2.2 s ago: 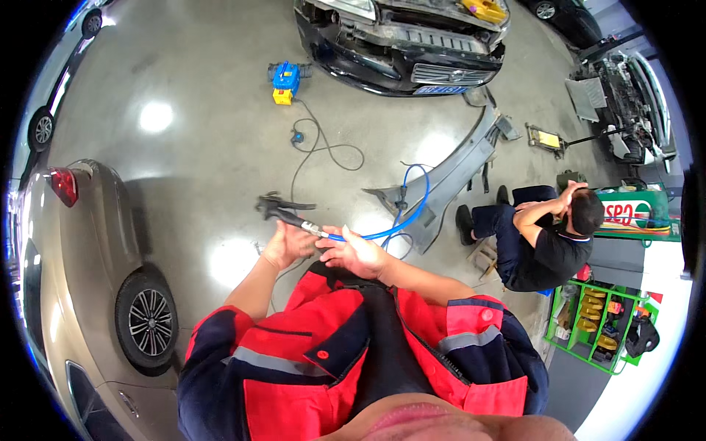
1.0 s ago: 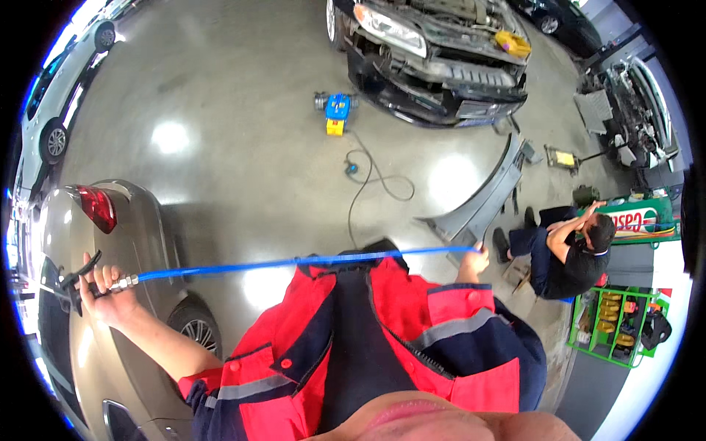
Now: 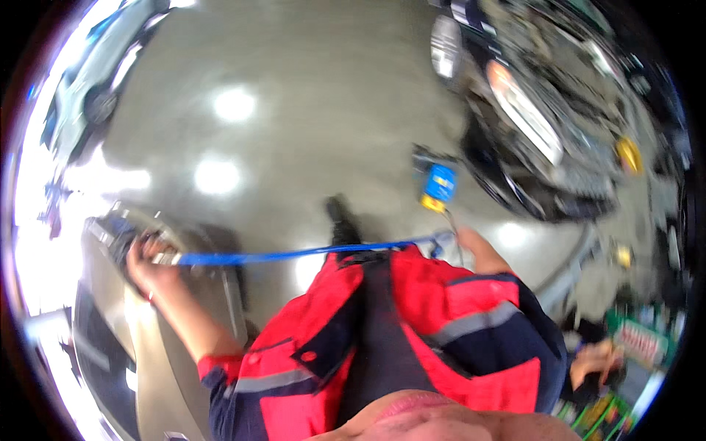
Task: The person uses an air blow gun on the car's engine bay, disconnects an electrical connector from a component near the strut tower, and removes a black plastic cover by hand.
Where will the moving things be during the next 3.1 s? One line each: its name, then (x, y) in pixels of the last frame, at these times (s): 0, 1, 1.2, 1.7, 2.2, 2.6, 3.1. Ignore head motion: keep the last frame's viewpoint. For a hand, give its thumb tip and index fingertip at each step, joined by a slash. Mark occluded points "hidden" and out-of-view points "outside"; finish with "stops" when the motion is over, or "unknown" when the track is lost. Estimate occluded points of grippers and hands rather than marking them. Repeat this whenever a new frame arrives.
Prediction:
black air blow gun with long metal nozzle: (124, 240) (351, 12) (369, 12) (421, 31) (461, 42) (486, 47) (510, 48)
blue air hose: (309, 252) (177, 235) (402, 35) (438, 58) (478, 89) (506, 87) (531, 96)
left hand: (135, 240)/(145, 230) (365, 16)/(357, 26) (360, 16)/(359, 19) outside (476, 2)/outside (519, 21)/(510, 16) (534, 19)/(535, 14)
right hand: (453, 237)/(454, 236) (355, 29)/(353, 26) (375, 21)/(382, 25) (417, 38)/(419, 47) (457, 51)/(457, 57) (481, 49)/(480, 56) (511, 54)/(507, 59)

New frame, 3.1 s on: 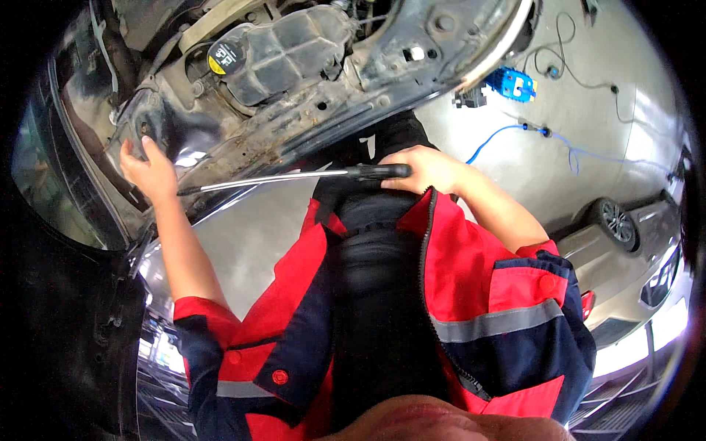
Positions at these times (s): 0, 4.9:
black air blow gun with long metal nozzle: (342, 172) (339, 117)
blue air hose: (489, 140) (448, 83)
left hand: (146, 137)/(127, 140) (165, 129)/(148, 119)
right hand: (386, 187)/(384, 175) (371, 145)/(368, 139)

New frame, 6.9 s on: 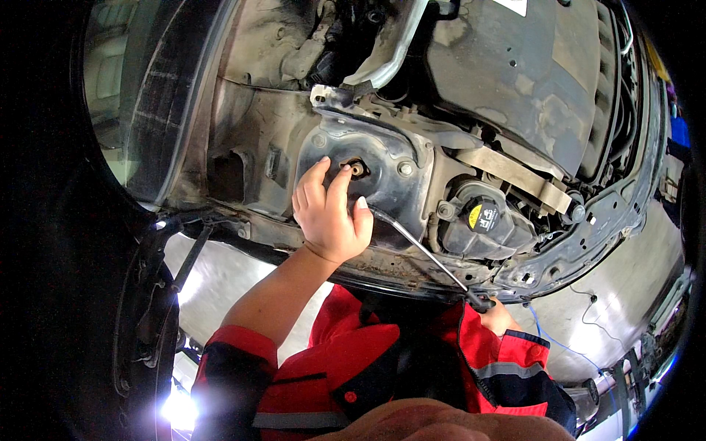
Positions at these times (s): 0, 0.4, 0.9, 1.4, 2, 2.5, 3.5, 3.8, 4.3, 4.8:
black air blow gun with long metal nozzle: (455, 279) (454, 279) (446, 268) (447, 265) (445, 269) (440, 276) (444, 274) (448, 277) (442, 262) (472, 295)
blue air hose: (536, 320) (537, 321) (526, 321) (522, 334) (510, 322) (515, 318) (515, 320) (517, 313) (503, 335) (521, 362)
left hand: (359, 202)/(346, 168) (357, 202)/(346, 167) (350, 189)/(342, 161) (348, 176)/(338, 154) outside outside outside outside outside (385, 161)/(389, 152)
right hand: (466, 318)/(465, 310) (465, 317)/(463, 306) (460, 307)/(457, 301) (457, 305)/(460, 307) (447, 307)/(451, 301) (445, 311)/(448, 310) (449, 312)/(450, 304) (450, 311)/(452, 300) (444, 304)/(450, 297) (472, 327)/(470, 320)

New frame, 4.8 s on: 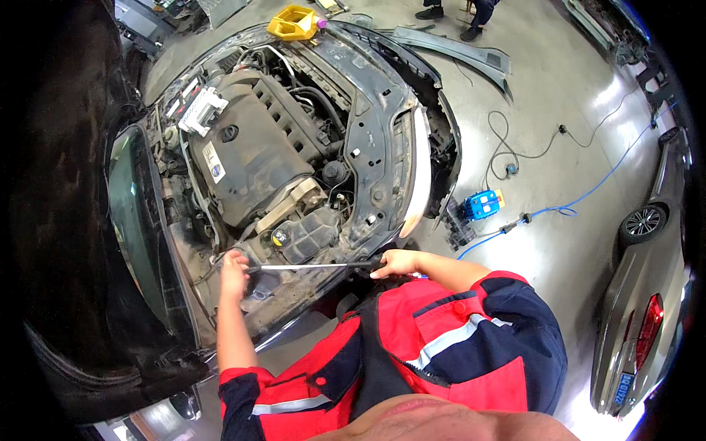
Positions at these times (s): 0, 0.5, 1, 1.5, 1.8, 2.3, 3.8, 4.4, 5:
black air blow gun with long metal nozzle: (340, 265) (360, 216) (344, 263) (321, 282) (325, 282) (331, 276) (333, 291) (349, 289) (357, 274)
blue air hose: (477, 245) (506, 245) (485, 270) (448, 267) (457, 271) (509, 251) (454, 263) (437, 250) (410, 240)
left hand: (236, 258)/(240, 255) (346, 295)/(343, 301) (260, 274)/(268, 268) (203, 272)/(213, 278) (223, 276)/(230, 279) (227, 288)/(233, 290) (227, 261)/(232, 278) (243, 259)/(249, 273) (235, 251)/(223, 249)
right hand: (372, 277)/(383, 277) (388, 241)/(399, 249) (379, 281)/(380, 277) (360, 293)/(356, 281) (365, 288)/(361, 283) (370, 272)/(367, 265) (367, 302)/(377, 294) (378, 298)/(382, 288) (376, 283)/(377, 276)

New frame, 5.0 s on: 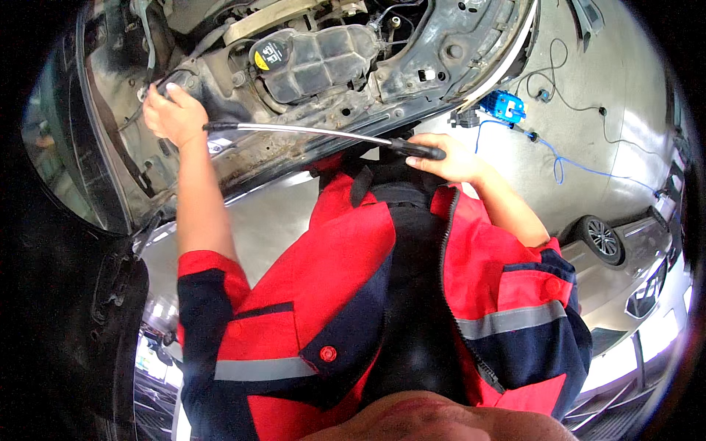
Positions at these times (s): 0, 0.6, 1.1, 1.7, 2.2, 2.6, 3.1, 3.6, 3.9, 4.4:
black air blow gun with long metal nozzle: (381, 140) (351, 140) (357, 134) (343, 122) (332, 129) (451, 121) (426, 106) (428, 103) stops
blue air hose: (480, 130) (462, 108) (537, 115) (432, 97) (464, 116) (513, 183) (508, 192) (512, 192) (517, 194) (519, 197)
left hand: (172, 85)/(152, 85) (176, 83)/(163, 78) (186, 74)/(167, 72) (178, 72)/(157, 70) (172, 68)/(154, 67) (185, 62)/(166, 58) (411, 96)/(410, 60) (410, 92)/(408, 57) unknown
right hand: (410, 165)/(408, 152) (387, 150)/(386, 139) (389, 146)/(391, 132) (372, 137)/(379, 134) (376, 148)/(373, 128) (458, 165)/(465, 163) (435, 148)/(447, 153) (438, 142)/(449, 149) (440, 140)/(453, 147) (445, 142)/(456, 148)

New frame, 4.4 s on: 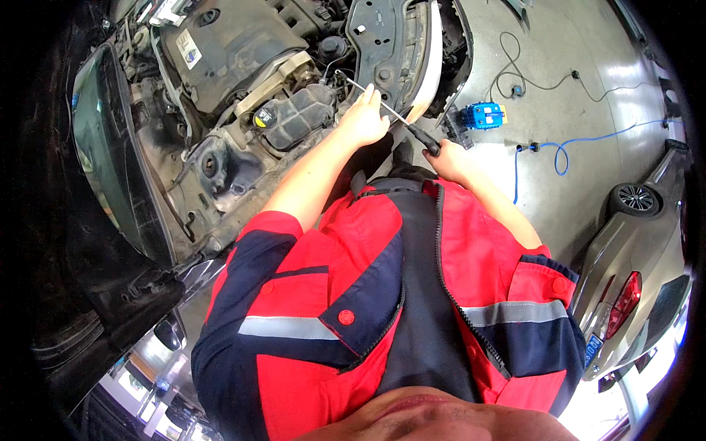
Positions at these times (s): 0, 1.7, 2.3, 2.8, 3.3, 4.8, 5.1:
black air blow gun with long metal nozzle: (403, 121) (408, 121) (303, 126) (189, 125) (208, 127) (203, 130) (202, 131)
blue air hose: (516, 176) (517, 175) (561, 159) (326, 160) (321, 156) (340, 152) (344, 150)
right hand: (425, 152)/(442, 156) (429, 150)/(446, 156) (354, 155)/(350, 129) (209, 137)/(239, 145) (223, 146)/(241, 140) (219, 139)/(247, 140) (220, 138)/(247, 141)

